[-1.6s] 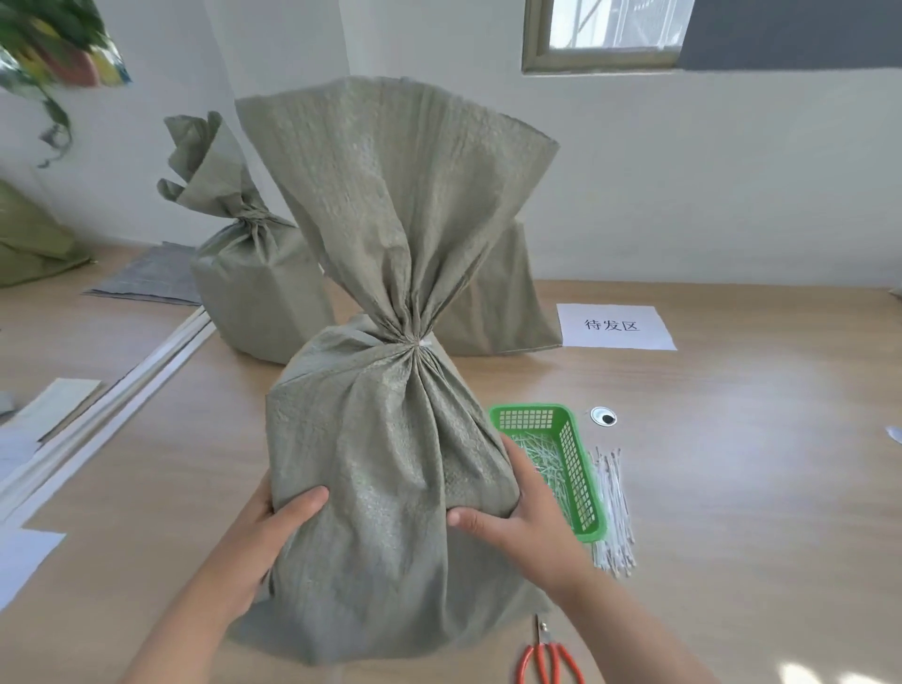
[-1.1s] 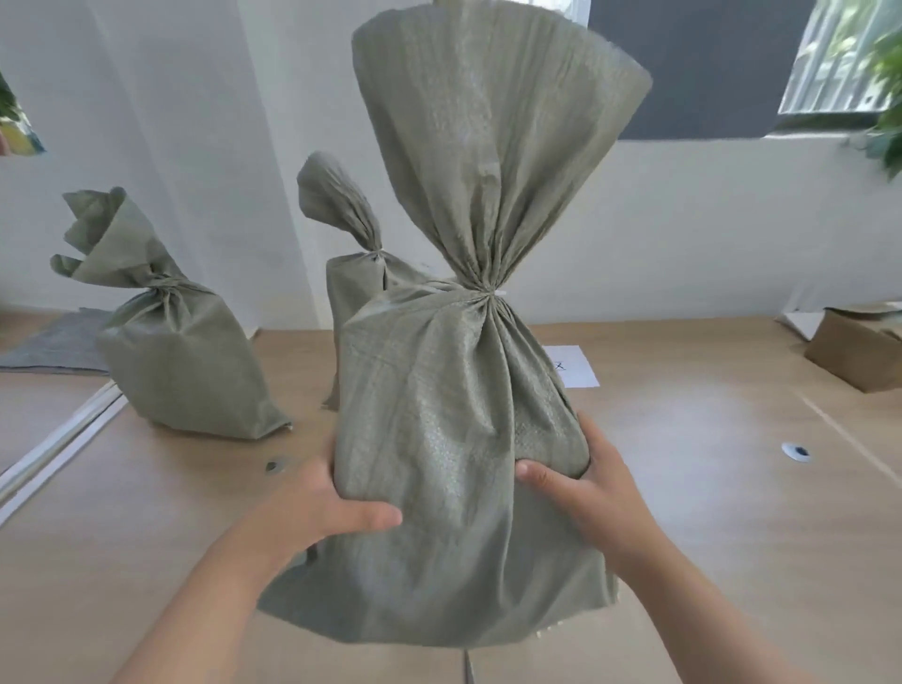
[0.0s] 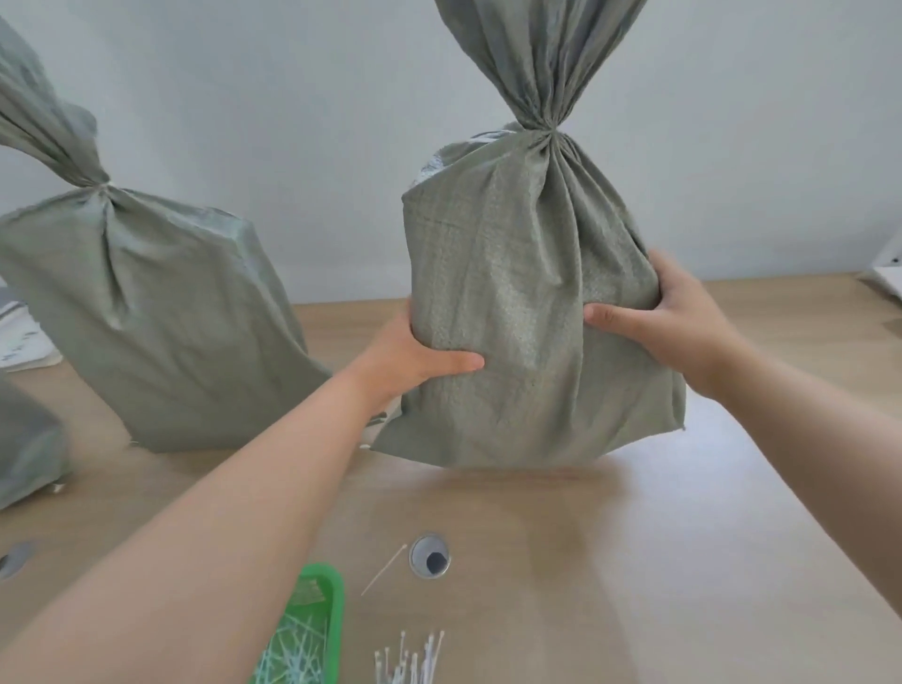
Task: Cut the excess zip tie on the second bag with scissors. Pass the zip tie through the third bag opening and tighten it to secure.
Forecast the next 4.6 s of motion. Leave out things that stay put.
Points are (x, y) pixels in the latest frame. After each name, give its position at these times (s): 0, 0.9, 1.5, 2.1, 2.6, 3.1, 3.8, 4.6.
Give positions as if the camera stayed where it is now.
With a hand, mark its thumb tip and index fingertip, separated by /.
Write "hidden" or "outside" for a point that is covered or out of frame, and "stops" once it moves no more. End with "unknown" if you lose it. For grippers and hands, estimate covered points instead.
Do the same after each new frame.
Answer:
gray-green woven sack: (536, 275) (504, 307) (524, 310) stops
gray-green woven sack: (25, 444) (25, 444) (25, 444) (25, 444) (25, 444) (25, 444) (25, 444) outside
left hand: (479, 369)/(455, 309) (452, 384)/(427, 324) (434, 400)/(384, 311) outside unknown
right hand: (582, 314)/(599, 261) (538, 352)/(561, 291) (538, 372)/(569, 289) (50, 635)/(123, 448) unknown

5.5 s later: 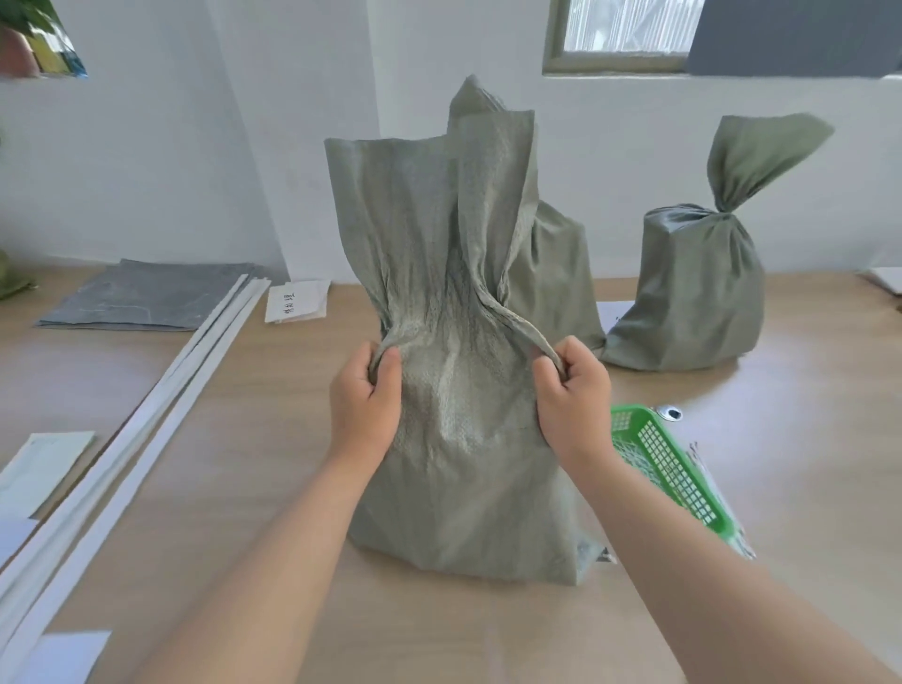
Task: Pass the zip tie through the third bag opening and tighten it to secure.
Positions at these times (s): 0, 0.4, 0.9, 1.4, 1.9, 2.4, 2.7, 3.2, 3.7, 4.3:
gray-green woven sack: (462, 416) (558, 488) (573, 506) (603, 525) (600, 536) (593, 538) (595, 529) (596, 521) (596, 509) (589, 503)
left hand: (391, 353)/(376, 384) (512, 441)/(494, 487) (569, 475)/(541, 461) (712, 471)/(637, 379) (648, 434)/(612, 379) (635, 450)/(633, 438) (635, 444)/(631, 436) (634, 414)/(633, 428) (669, 407)/(637, 416) (660, 403)/(622, 407)
right hand: (543, 364)/(562, 380) (684, 442)/(711, 466) (687, 459)/(691, 407) (644, 407)/(620, 386) (611, 424)/(624, 378) (592, 386)/(600, 366) (592, 375)/(599, 361) (627, 375)/(621, 344) (691, 412)/(683, 398) (739, 516)/(724, 501)

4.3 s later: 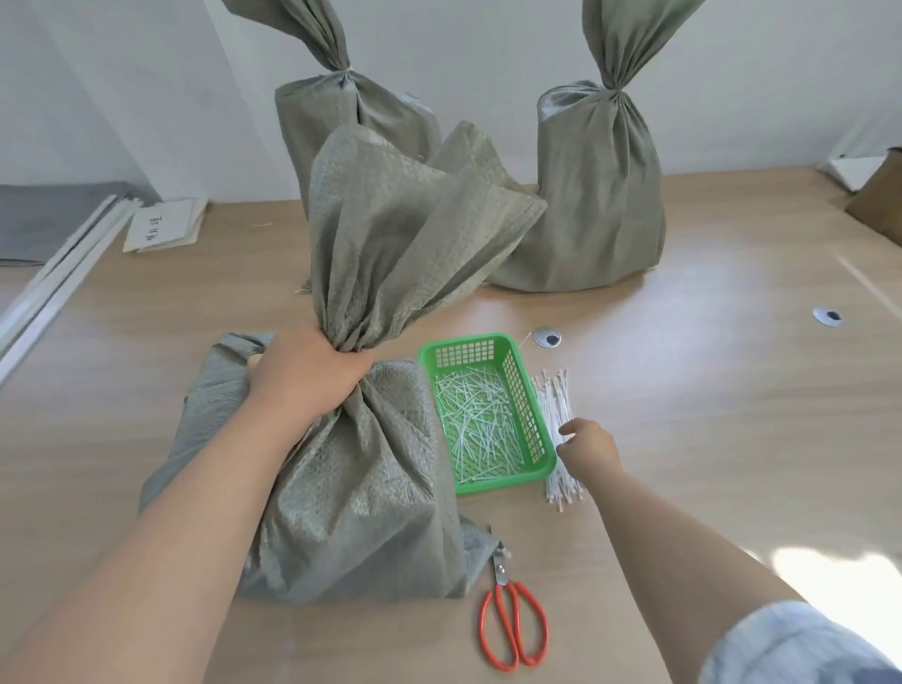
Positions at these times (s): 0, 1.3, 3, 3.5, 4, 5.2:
gray-green woven sack: (352, 451) (321, 463) (290, 495) (294, 481) (289, 482) (285, 467)
white zip tie: hidden (549, 400) hidden hidden hidden (293, 371)
left hand: (376, 345)/(361, 347) (338, 332)/(326, 361) (292, 351)/(275, 366) (315, 347)/(309, 356) (317, 356)/(312, 349) (332, 341)/(311, 345)
right hand: (568, 449)/(561, 433) (554, 399)/(545, 404) unknown

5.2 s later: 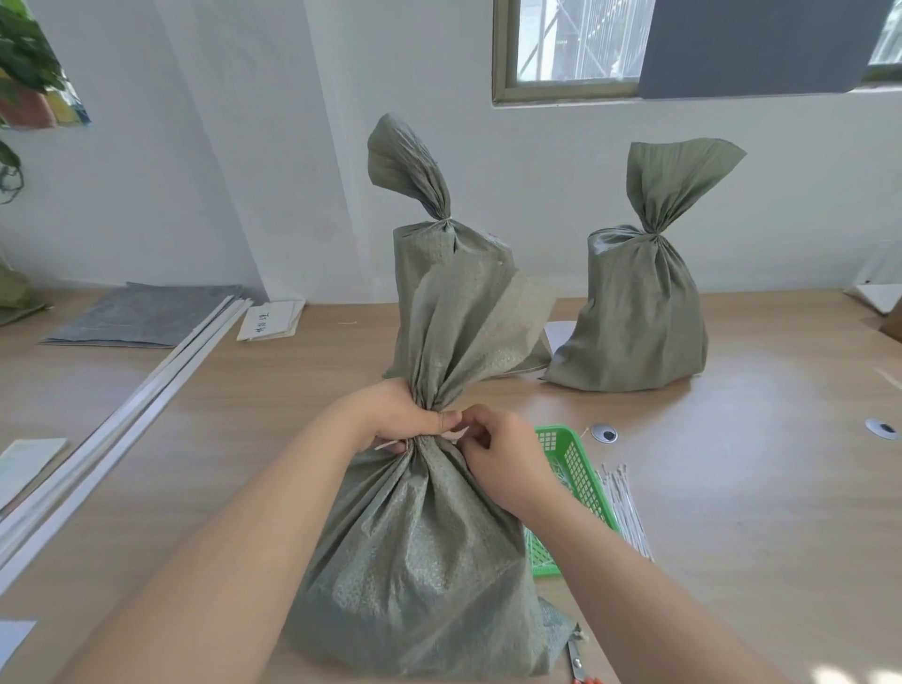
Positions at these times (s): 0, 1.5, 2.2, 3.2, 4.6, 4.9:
white zip tie: (434, 437) (449, 438) (447, 433) (431, 448) (447, 445) (452, 441)
left hand: (464, 416)/(445, 419) (462, 431)/(433, 431) (445, 438)/(441, 428) (447, 437)/(439, 441) (453, 441)/(448, 436) (456, 441)/(431, 437)
right hand: (472, 440)/(452, 439) (452, 433)/(476, 454) (459, 438)/(446, 434) (452, 432)/(441, 430) (457, 435)/(455, 443) (460, 436)/(456, 446)

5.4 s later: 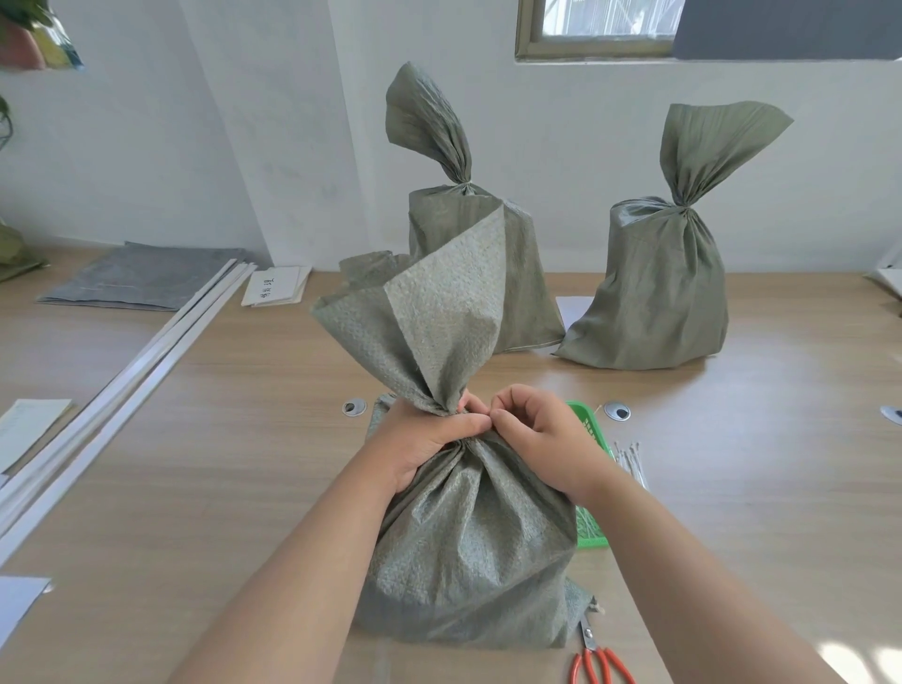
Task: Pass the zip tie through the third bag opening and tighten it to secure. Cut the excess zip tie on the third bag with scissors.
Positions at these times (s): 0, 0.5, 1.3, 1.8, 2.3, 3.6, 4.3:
gray-green woven sack: (465, 508) (460, 504) (453, 504) (447, 510) (451, 511) (453, 493) (454, 489)
red-handled scissors: (592, 653) (592, 653) (592, 653) (592, 653) (592, 653) (593, 674) (624, 652)
white zip tie: (488, 416) (488, 419) (487, 417) (476, 422) (459, 431) (485, 405) (489, 400)
left hand: (494, 428)/(477, 421) (484, 433)/(472, 423) (475, 425)/(473, 412) (472, 427)/(468, 414) (461, 428)/(464, 411) (464, 420)/(463, 405) (462, 417)/(461, 392)
right hand: (492, 415)/(492, 428) (504, 415)/(499, 421) (522, 411)/(512, 416) (510, 422)/(499, 427) (464, 432)/(478, 434) (590, 650)/(600, 642) (616, 670)/(629, 643)

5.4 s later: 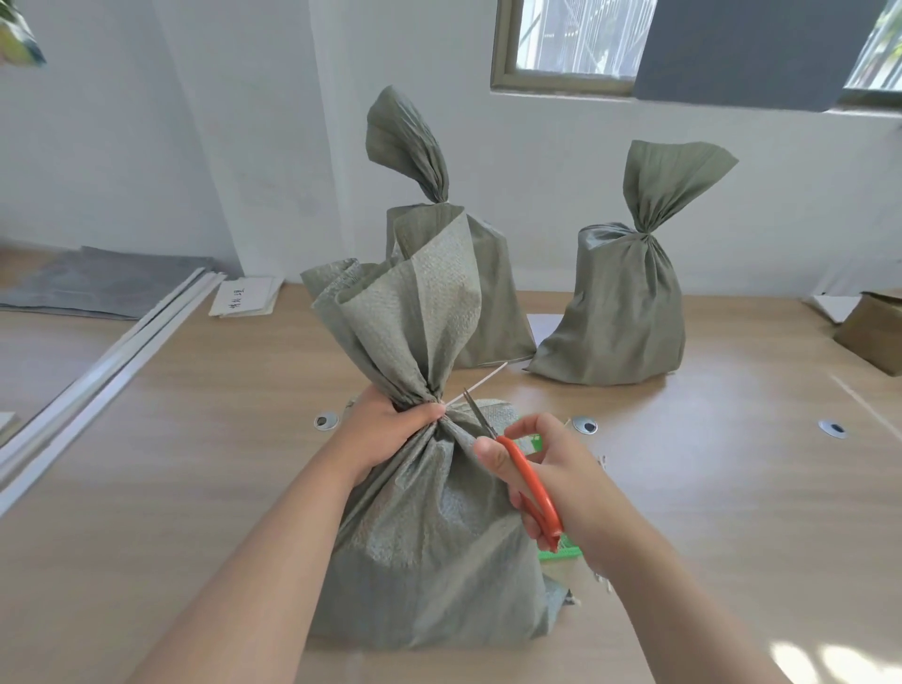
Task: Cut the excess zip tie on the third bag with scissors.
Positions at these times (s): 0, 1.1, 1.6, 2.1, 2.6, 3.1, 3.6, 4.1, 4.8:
red-handled scissors: (516, 465) (495, 475) (503, 483) (588, 469) (595, 619) (589, 655) outside stops
white zip tie: (462, 394) (475, 405) (464, 417) (451, 414) (457, 413) (463, 411) stops
left hand: (445, 403)/(437, 385) (453, 408)/(452, 390) (459, 410)/(456, 393) (445, 407)/(444, 387) (444, 404)/(443, 393) (443, 406)/(441, 390) (442, 412)/(441, 392) (381, 449)/(374, 418) (391, 609)/(346, 494)
right hand: (477, 435)/(505, 433) (455, 440)/(487, 455) (464, 451)/(483, 452) (551, 444)/(569, 456) (591, 621)/(601, 619) (588, 660)/(598, 659) (563, 565)/(575, 564) (490, 542)/(524, 450) (499, 535)/(532, 443)

